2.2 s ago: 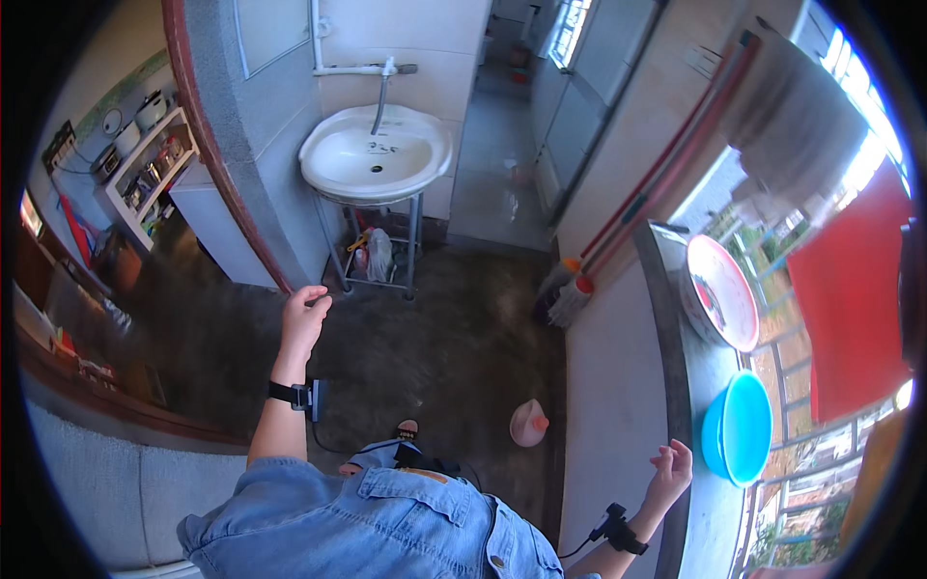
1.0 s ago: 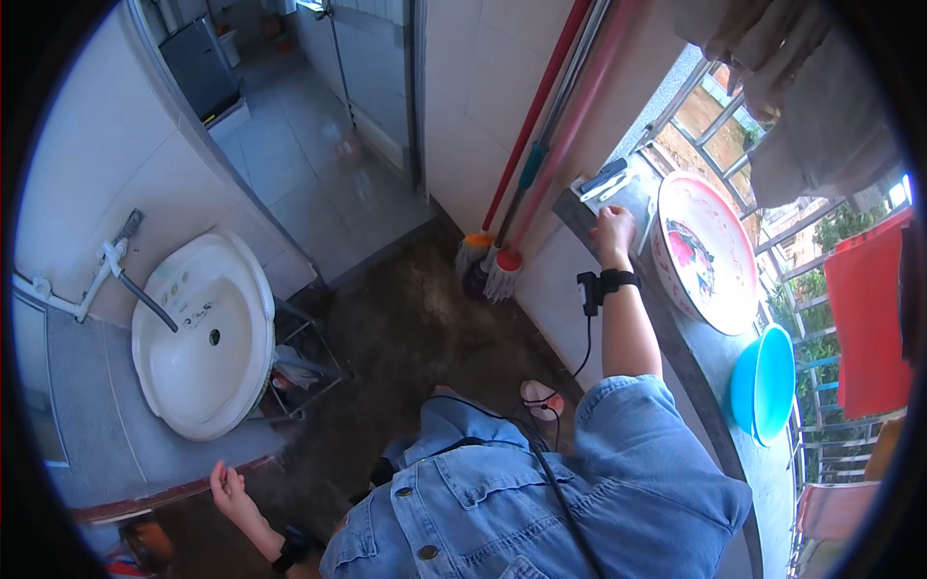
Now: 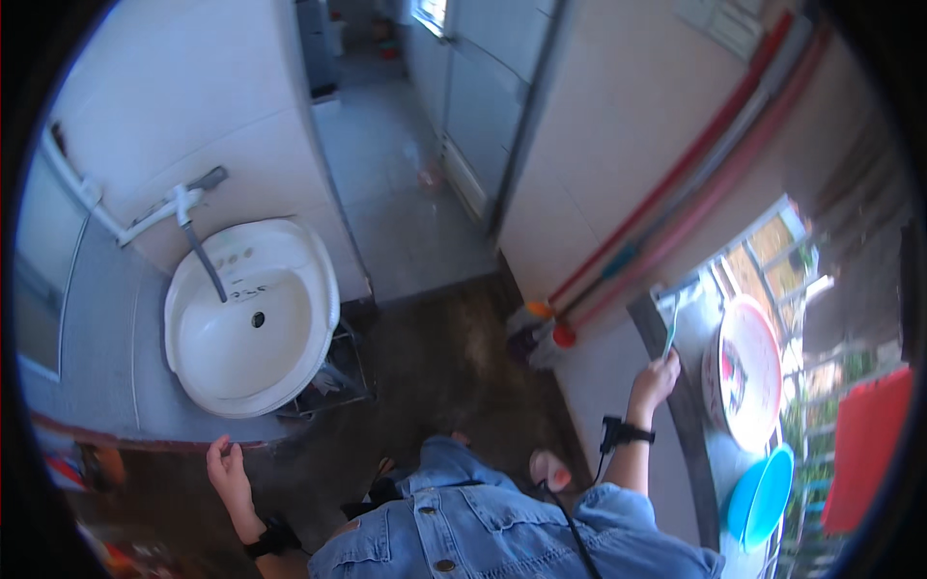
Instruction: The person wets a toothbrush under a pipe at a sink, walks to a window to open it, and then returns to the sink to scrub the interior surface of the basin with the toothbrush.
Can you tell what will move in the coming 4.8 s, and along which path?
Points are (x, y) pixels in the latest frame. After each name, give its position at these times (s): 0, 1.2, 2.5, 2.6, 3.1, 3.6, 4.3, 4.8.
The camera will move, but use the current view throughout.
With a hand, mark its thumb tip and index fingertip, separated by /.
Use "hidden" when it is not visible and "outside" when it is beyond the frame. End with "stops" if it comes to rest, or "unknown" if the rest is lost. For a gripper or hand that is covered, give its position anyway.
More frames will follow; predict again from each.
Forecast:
white and teal toothbrush: (672, 330) (177, 218) (272, 309) (261, 323) (235, 312) (262, 283) (266, 267) (252, 319)
left hand: (232, 447)/(225, 438) (208, 534)/(201, 530) (82, 454)/(87, 445) (81, 455)/(85, 448) (76, 454)/(76, 453) (79, 460)/(80, 469) (82, 470)/(82, 471) (77, 447)/(78, 460)
right hand: (663, 361)/(671, 350) (200, 238)/(210, 224) (285, 306)/(289, 313) (281, 326)/(283, 336) (249, 313)/(250, 320) (274, 283)/(282, 290) (277, 281)/(285, 286) (265, 324)/(274, 330)

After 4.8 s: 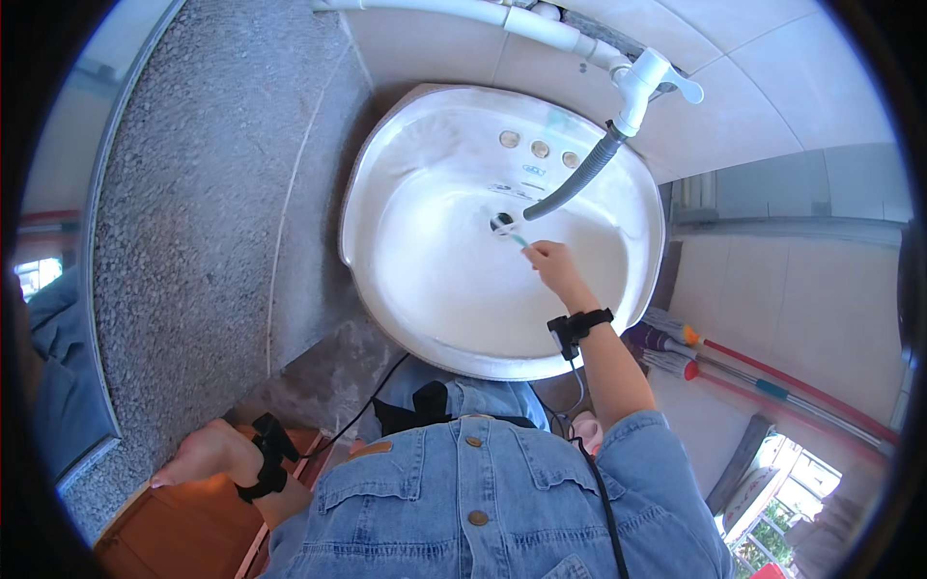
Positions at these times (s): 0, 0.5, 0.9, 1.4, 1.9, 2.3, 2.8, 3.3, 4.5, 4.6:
white and teal toothbrush: (517, 237) (527, 238) (492, 170) (494, 184) (541, 240) (652, 209) (700, 47) (629, 64) (728, 344) (729, 338)
white plastic tap handle: (682, 84) (682, 84) (682, 84) (682, 84) (682, 84) (682, 84) (666, 86) (646, 91) (814, 220) (814, 220)
left hand: (158, 480)/(135, 451) (156, 480)/(135, 451) (156, 479)/(138, 442) (160, 478)/(138, 451) (159, 469)/(137, 464) (154, 471)/(128, 447) (153, 475)/(117, 436) (157, 438)/(133, 414) (757, 325)/(775, 307) (758, 314)/(776, 296)
right hand: (529, 251)/(531, 261) (552, 259)/(550, 256) (506, 188)/(492, 197) (501, 208)/(491, 219) (558, 263)/(561, 260) (652, 244)/(661, 235) (704, 66)/(695, 60) (637, 125)/(629, 110) (724, 364)/(721, 358) (725, 359)/(723, 353)

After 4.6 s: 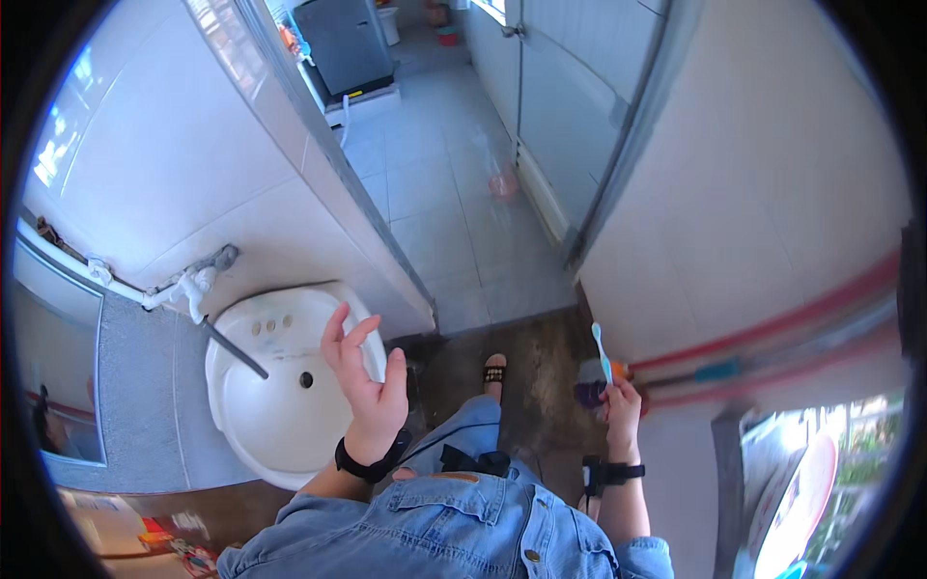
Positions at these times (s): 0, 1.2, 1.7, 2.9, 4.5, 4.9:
white and teal toothbrush: (603, 358) (449, 75) (409, 48) (267, 11) (263, 26) (257, 23)
left hand: (393, 353)/(376, 323) (387, 71)/(378, 66) (348, 62)/(340, 59) (278, 80)/(269, 82) stops
right hand: (612, 384)/(606, 379) (464, 75)/(459, 79) (422, 48)/(419, 51) (276, 5)/(274, 6) (262, 17)/(260, 19) (261, 16)/(260, 18)

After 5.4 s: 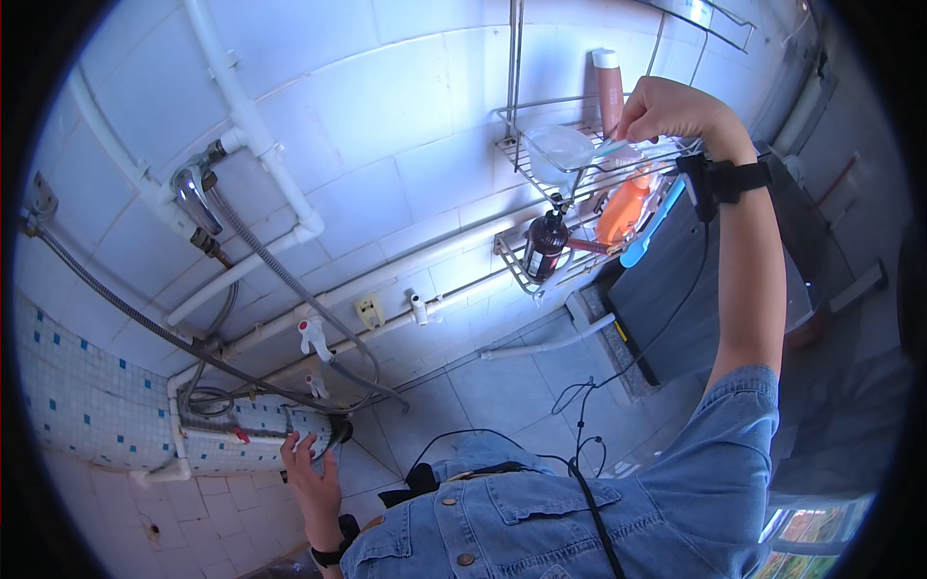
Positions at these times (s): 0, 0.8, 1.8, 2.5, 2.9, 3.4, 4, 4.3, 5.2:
white and teal toothbrush: (604, 151) (626, 128) (693, 487) outside outside outside outside outside outside
left hand: (326, 455)/(314, 439) (349, 471)/(335, 454) (566, 554)/(576, 539) (712, 525)/(718, 521) (681, 567)/(681, 568) outside outside (700, 570)/(697, 563) (719, 551)/(718, 547)
right hand: (630, 137)/(627, 135) (661, 127)/(652, 132) (710, 508)/(699, 504) outside outside outside outside outside outside

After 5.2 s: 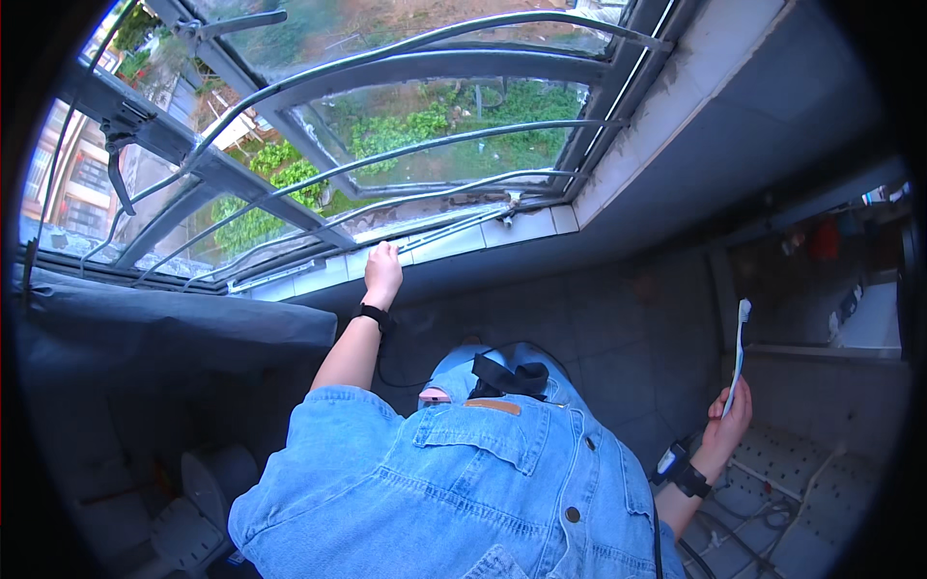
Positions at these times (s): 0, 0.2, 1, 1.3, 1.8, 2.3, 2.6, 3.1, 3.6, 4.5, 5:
white and teal toothbrush: (739, 356) (737, 351) (739, 334) (739, 340) (739, 341) (741, 328) (743, 320) (745, 338) (743, 323) (756, 440) (757, 461)
metal-framed window sash with stay and latch: (435, 72) (427, 79) (425, 12) (420, 14) (413, 20) (406, 26) (416, 26) (424, 23) (419, 43) stops
left hand: (395, 246)/(391, 249) (395, 244)/(383, 231) (186, 49)/(197, 50) (211, 46)/(206, 52) (233, 65)/(215, 89) (232, 82)/(204, 95) (220, 71)/(201, 91) (164, 80)/(191, 66) (193, 64)/(210, 66) (754, 174)/(757, 147) (796, 199)/(814, 183)

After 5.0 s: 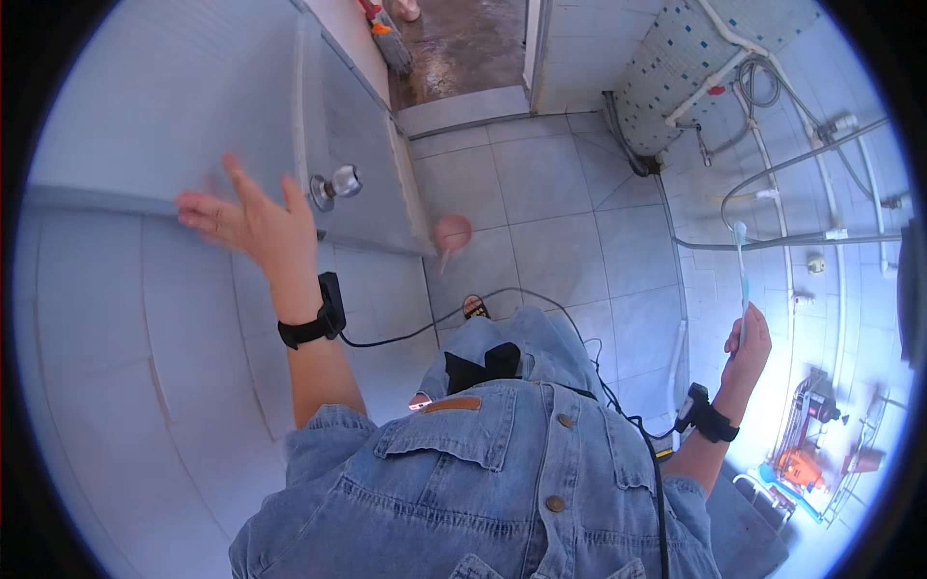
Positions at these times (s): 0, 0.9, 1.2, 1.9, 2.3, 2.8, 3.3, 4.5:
white and teal toothbrush: (743, 279) (765, 239) (769, 250) (767, 281) (760, 284) (729, 366) (697, 457) (713, 476)
left hand: (288, 173)/(236, 145) (256, 195)/(221, 156) (256, 199)/(220, 161) (496, 47)/(495, 18) (471, 14)/(467, 2) (545, 29)/(545, 17) (644, 80)/(651, 66) (761, 182)/(769, 179)
right hand: (752, 310)/(744, 302) (771, 265)/(765, 260) (776, 275)/(770, 269) (769, 308)/(764, 302) (757, 308)/(753, 305) (722, 387)/(718, 380) (683, 476)/(681, 467) (706, 486)/(700, 481)

